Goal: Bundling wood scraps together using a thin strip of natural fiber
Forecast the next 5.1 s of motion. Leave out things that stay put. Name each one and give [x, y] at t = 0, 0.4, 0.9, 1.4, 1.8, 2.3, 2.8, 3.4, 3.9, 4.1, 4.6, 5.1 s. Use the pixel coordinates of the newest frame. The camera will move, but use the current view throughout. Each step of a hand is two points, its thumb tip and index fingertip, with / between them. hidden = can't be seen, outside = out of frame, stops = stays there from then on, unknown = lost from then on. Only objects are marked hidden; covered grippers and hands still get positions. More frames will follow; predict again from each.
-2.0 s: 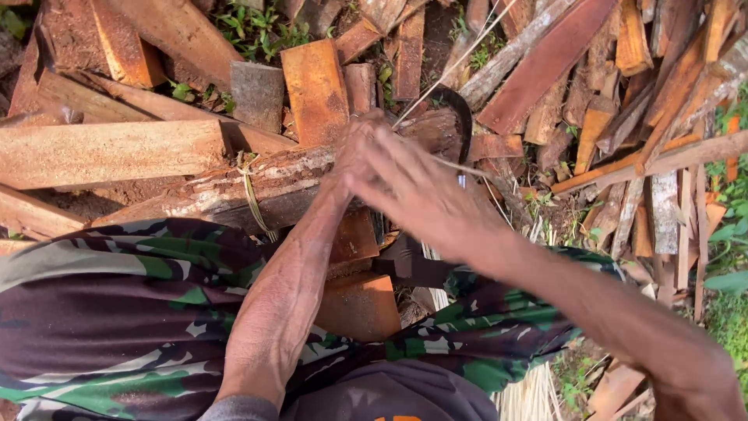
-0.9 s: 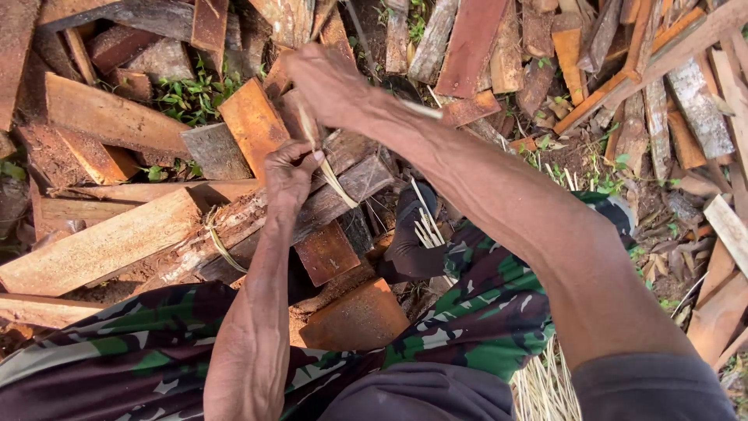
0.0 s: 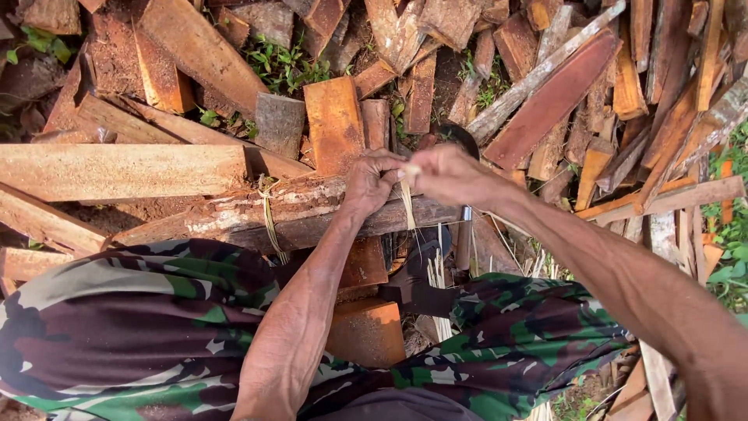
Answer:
thin pale fiber strip: [407, 179] [412, 168] [397, 154] [409, 173] [431, 181] [426, 181] [422, 175] [421, 163] [419, 164] [420, 168] [420, 171] [420, 174]
left hand: [404, 173]/[409, 170] [401, 173]/[406, 170] [387, 170]/[391, 139] [396, 165]/[405, 160] [420, 174]/[431, 168] [424, 176]/[429, 174] [402, 168]/[410, 153] [403, 168]/[412, 154] [405, 170]/[411, 154] [404, 168]/[410, 154] [404, 166]/[412, 153] [409, 164]/[412, 151]
right hand: [418, 185]/[416, 193] [466, 173]/[465, 175] [415, 129]/[412, 135] [445, 190]/[443, 199] [460, 211]/[435, 199] [443, 216]/[436, 209] [461, 177]/[465, 174] [465, 154]/[474, 149] [461, 157]/[464, 153] [466, 164]/[465, 160] [463, 171]/[458, 169] [453, 181]/[449, 177]

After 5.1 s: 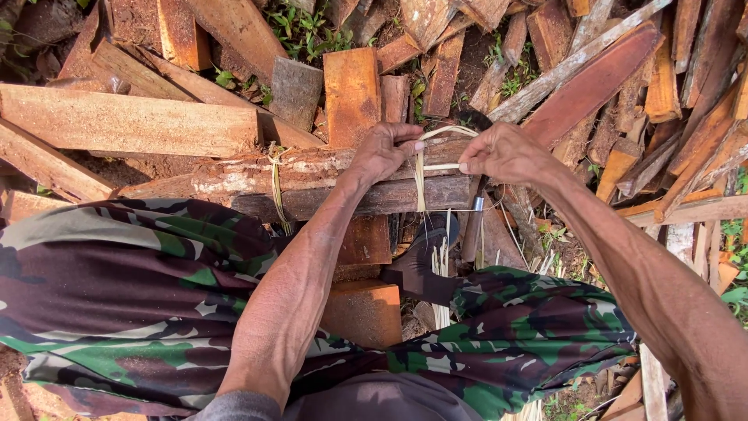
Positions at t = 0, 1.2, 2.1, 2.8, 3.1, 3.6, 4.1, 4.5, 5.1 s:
thin pale fiber strip: [430, 159] [428, 148] [427, 143] [428, 148] [431, 156] [432, 165] [436, 166] [431, 167] [432, 161]
left hand: [419, 148]/[424, 135] [409, 160]/[417, 143] [400, 161]/[411, 145] [407, 161]/[414, 141] [412, 162]/[416, 142] [418, 180]/[419, 134] [426, 171]/[424, 134] [422, 140]/[430, 143] [429, 190]/[411, 134]
right hand: [464, 169]/[460, 165] [468, 142]/[459, 139] [472, 136]/[454, 138] [469, 145]/[457, 144] [486, 169]/[473, 167] [476, 188]/[468, 194] [459, 198]/[454, 199] [451, 193]/[446, 190] [456, 196]/[450, 198]

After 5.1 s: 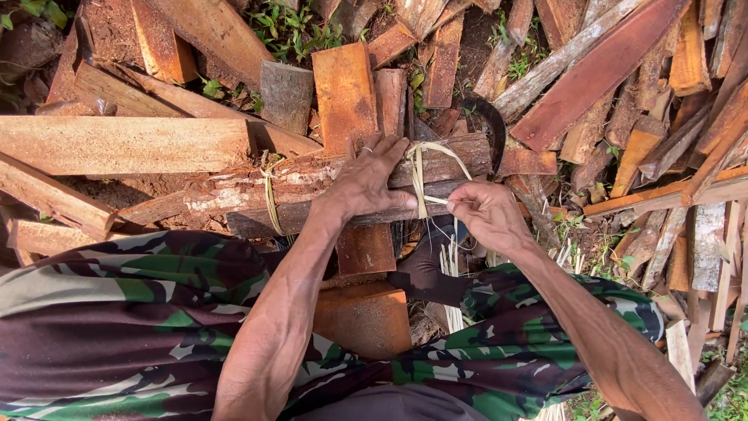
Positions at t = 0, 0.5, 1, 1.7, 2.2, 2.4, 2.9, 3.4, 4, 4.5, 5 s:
bundle of bark-covered wood scraps: [324, 189] [324, 189] [324, 189] [324, 189] [324, 189] [324, 189] [324, 189] [324, 189] [324, 189] [326, 200] [335, 224]
thin pale fiber strip: [428, 172] [425, 175] [424, 172] [416, 168] [429, 172] [430, 170] [422, 165] [422, 166] [392, 195] [394, 213] [396, 260]
left hand: [426, 204]/[405, 142] [409, 222]/[400, 148] [411, 222]/[400, 146] [408, 226]/[401, 150] [402, 196]/[396, 171] [403, 190]/[394, 189] [385, 186]/[383, 185] [355, 188]/[367, 181] [316, 276]/[319, 267] [316, 228]/[318, 242] [277, 232]/[303, 230]
right hand: [456, 207]/[449, 211] [463, 204]/[455, 205] [455, 197]/[447, 198] [432, 189]/[420, 188] [466, 181]/[463, 147] [465, 177]/[472, 152] [457, 172]/[447, 162] [460, 157]/[485, 130] [436, 176]/[449, 144] [329, 204]/[354, 180] [336, 250]/[355, 182]

